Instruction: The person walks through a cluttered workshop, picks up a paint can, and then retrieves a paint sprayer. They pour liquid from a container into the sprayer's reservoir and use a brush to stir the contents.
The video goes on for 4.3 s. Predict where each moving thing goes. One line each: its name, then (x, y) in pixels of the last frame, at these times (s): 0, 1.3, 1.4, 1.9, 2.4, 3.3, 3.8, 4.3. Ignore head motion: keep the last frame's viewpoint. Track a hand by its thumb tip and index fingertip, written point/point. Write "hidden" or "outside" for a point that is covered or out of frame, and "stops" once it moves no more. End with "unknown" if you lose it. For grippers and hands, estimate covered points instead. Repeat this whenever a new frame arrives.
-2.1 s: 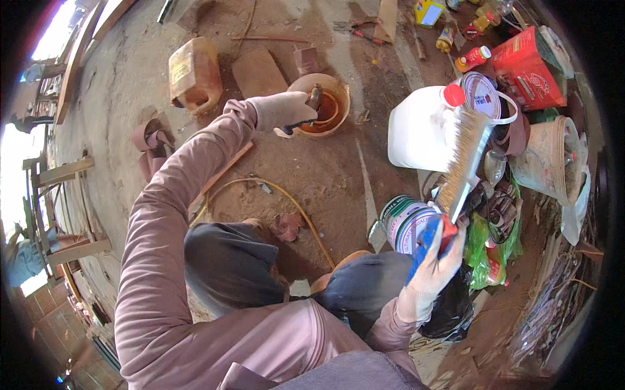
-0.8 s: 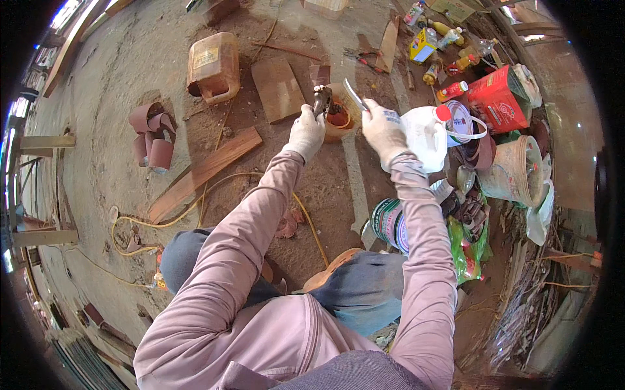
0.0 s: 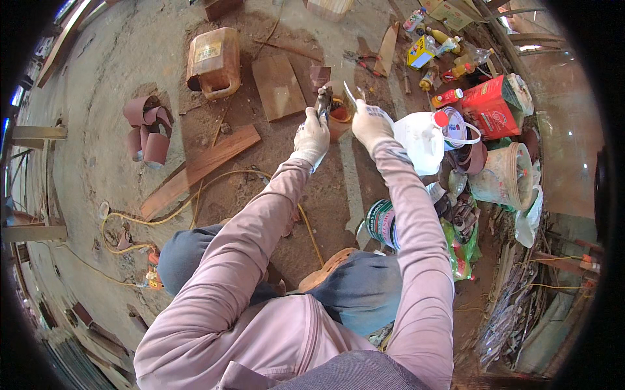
metal paint spray gun: (323, 100) (343, 100) (346, 98) (326, 90) (333, 94) (328, 85) (325, 84) (327, 89)
wire brush with red and blue handle: (353, 99) (375, 105) (367, 83) (338, 99) (365, 104) (344, 111) (345, 101) (340, 105)
left hand: (324, 116)/(315, 115) (341, 115)/(336, 111) (340, 113)/(335, 110) (322, 100)/(322, 105) (329, 106)/(327, 109) (327, 94)/(328, 106) (324, 94)/(315, 101) (328, 98)/(317, 103)
right hand: (360, 113)/(359, 108) (370, 130)/(382, 111) (362, 119)/(372, 101) (337, 133)/(344, 112) (349, 135)/(364, 115) (339, 151)/(351, 127) (336, 148)/(346, 122) (336, 146)/(343, 124)

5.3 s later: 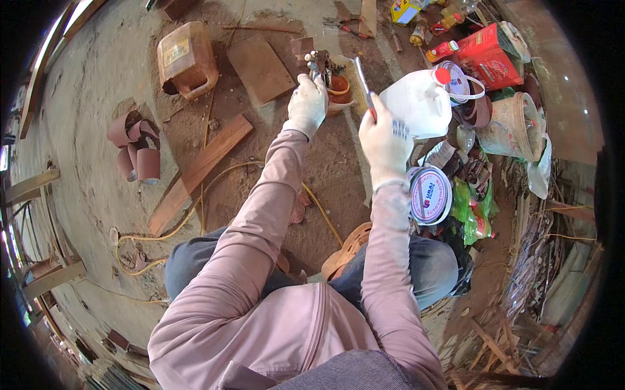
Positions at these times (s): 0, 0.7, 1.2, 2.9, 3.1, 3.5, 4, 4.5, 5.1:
metal paint spray gun: (319, 67) (317, 66) (313, 78) (326, 64) (300, 65) (316, 49) (329, 59) (324, 61) (320, 64)
wire brush with red and blue handle: (365, 91) (345, 90) (334, 89) (347, 73) (342, 104) (340, 82) (361, 85) (345, 77) (340, 80)
left hand: (318, 80)/(307, 85) (317, 77)/(309, 82) (318, 83)/(312, 91) (330, 75)/(326, 82) (309, 70)/(308, 78) (319, 67)/(313, 69) (332, 73)/(323, 75) (331, 74)/(325, 78) (327, 74)/(326, 78)
right hand: (368, 114)/(370, 102) (351, 115)/(352, 99) (344, 125)/(341, 105) (363, 119)/(357, 97) (357, 137)/(357, 117) (351, 86)/(352, 80) (368, 111)/(374, 93) (360, 122)/(356, 95) (358, 118)/(352, 92)

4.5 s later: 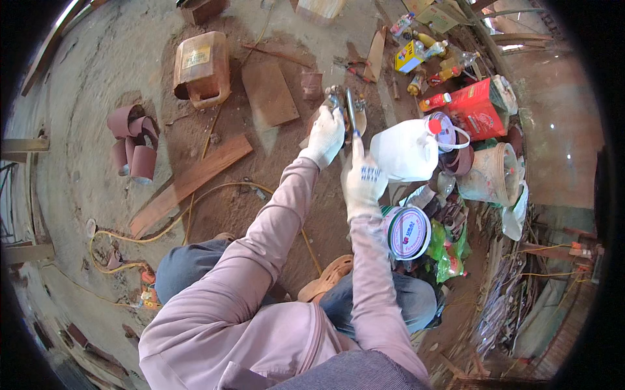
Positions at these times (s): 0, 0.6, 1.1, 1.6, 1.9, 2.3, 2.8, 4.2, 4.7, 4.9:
metal paint spray gun: (335, 99) (331, 101) (325, 90) (328, 91) (344, 98) (336, 95) (338, 100) (324, 86) (334, 88) (342, 95)
wire brush with red and blue handle: (353, 117) (348, 119) (359, 130) (375, 125) (371, 100) (352, 110) (352, 107) (358, 119) (377, 123) (368, 110)
left hand: (340, 112)/(333, 115) (336, 112)/(333, 115) (328, 102)/(320, 105) (331, 105)/(324, 108) (343, 110)/(338, 113) (340, 107)/(337, 114) (340, 110)/(338, 116) (323, 98)/(317, 103) (335, 105)/(325, 106) (342, 109)/(334, 111)
right hand: (359, 160)/(359, 136) (358, 156)/(356, 132) (363, 148)/(365, 137) (379, 143)/(382, 131) (370, 136)/(375, 122) (364, 155)/(362, 132) (360, 149)/(361, 131) (362, 135)/(364, 125) (380, 141)/(385, 129) (368, 141)/(375, 129)

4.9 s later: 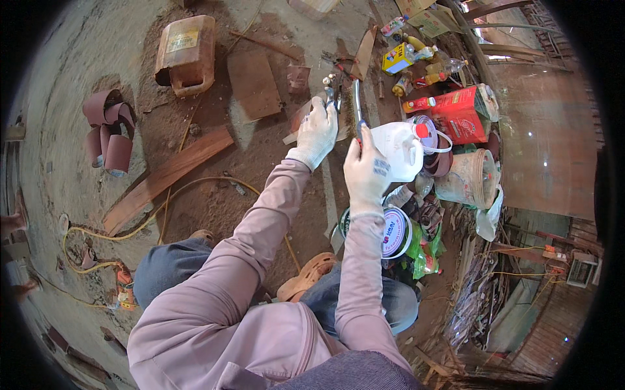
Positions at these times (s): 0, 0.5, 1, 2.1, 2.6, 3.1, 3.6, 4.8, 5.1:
metal paint spray gun: (332, 92) (333, 91) (329, 93) (312, 106) (334, 98) (335, 108) (319, 90) (304, 103) (310, 107)
wire brush with red and blue handle: (358, 109) (344, 104) (343, 99) (335, 135) (356, 134) (353, 155) (357, 139) (336, 102) (337, 103)
left hand: (331, 106)/(322, 107) (333, 105)/(323, 108) (329, 107)/(322, 111) (313, 110)/(297, 108) (329, 107)/(316, 99) (326, 120)/(314, 112) (313, 98)/(300, 95) (300, 102)/(294, 114) (307, 105)/(298, 118)
right hand: (356, 141)/(364, 128) (343, 154)/(348, 127) (341, 146)/(343, 123) (346, 151)/(349, 147) (357, 156)/(360, 149) (348, 182)/(358, 172) (357, 157)/(362, 152) (326, 134)/(335, 118) (328, 134)/(336, 118)

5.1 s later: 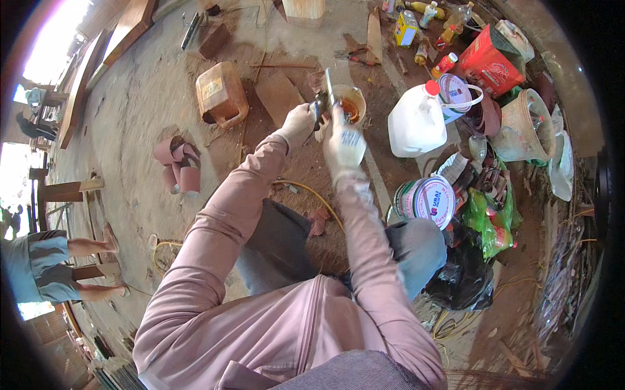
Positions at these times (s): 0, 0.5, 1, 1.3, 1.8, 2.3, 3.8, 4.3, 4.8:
metal paint spray gun: (319, 104) (315, 98) (313, 100) (313, 107) (309, 107) (318, 88) (310, 92) (319, 85) (320, 91)
wire brush with red and blue handle: (330, 93) (328, 89) (334, 90) (324, 93) (327, 93) (336, 89) (331, 102) (345, 78) (341, 90)
left hand: (314, 104)/(314, 116) (313, 99)/(311, 106) (312, 99)/(309, 107) (309, 99)/(310, 108) (313, 98)/(319, 110) (318, 103)/(309, 103) (308, 104)/(305, 106) (315, 101)/(311, 102) (317, 108)/(311, 107)
right hand: (332, 121)/(336, 105) (329, 122)/(335, 102) (332, 118)/(339, 104) (330, 125)/(334, 107) (331, 124)/(337, 109) (331, 124)/(341, 104) (328, 134)/(340, 113) (337, 111)/(345, 94) (333, 119)/(344, 99)

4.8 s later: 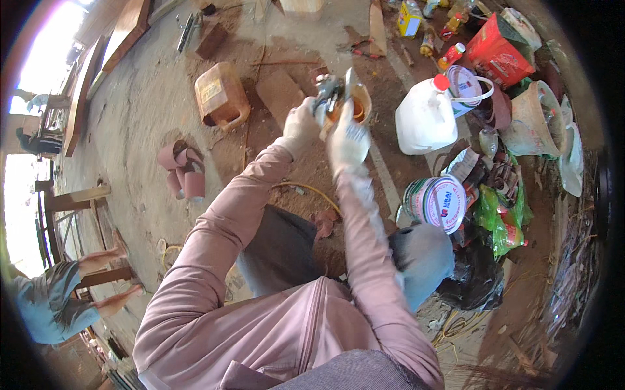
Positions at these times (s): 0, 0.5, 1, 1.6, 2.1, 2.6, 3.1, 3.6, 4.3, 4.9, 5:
metal paint spray gun: (327, 91) (339, 94) (340, 101) (317, 89) (316, 88) (332, 102) (333, 93) (322, 91) (312, 89) stops
wire brush with red and blue handle: (349, 89) (360, 88) (358, 88) (356, 106) (364, 99) (363, 86) (383, 118) (356, 99) (357, 98) (341, 88) (338, 88)
left hand: (324, 109)/(317, 107) (336, 111)/(329, 108) (335, 111)/(328, 111) (305, 102)/(307, 102) (309, 106)/(308, 104) (323, 118)/(322, 109) (327, 101)/(325, 107) (316, 100)/(313, 109) (309, 97)/(312, 109) (304, 89)/(315, 99) (304, 90)/(315, 100)
right hand: (341, 120)/(352, 99) (353, 124)/(360, 103) (345, 112)/(353, 97) (365, 104)/(367, 98) (368, 120)/(375, 107) (362, 100)/(367, 93) (376, 139)/(389, 126) (347, 119)/(359, 106) (350, 129)/(364, 112) (336, 121)/(347, 102) (335, 120)/(346, 101)

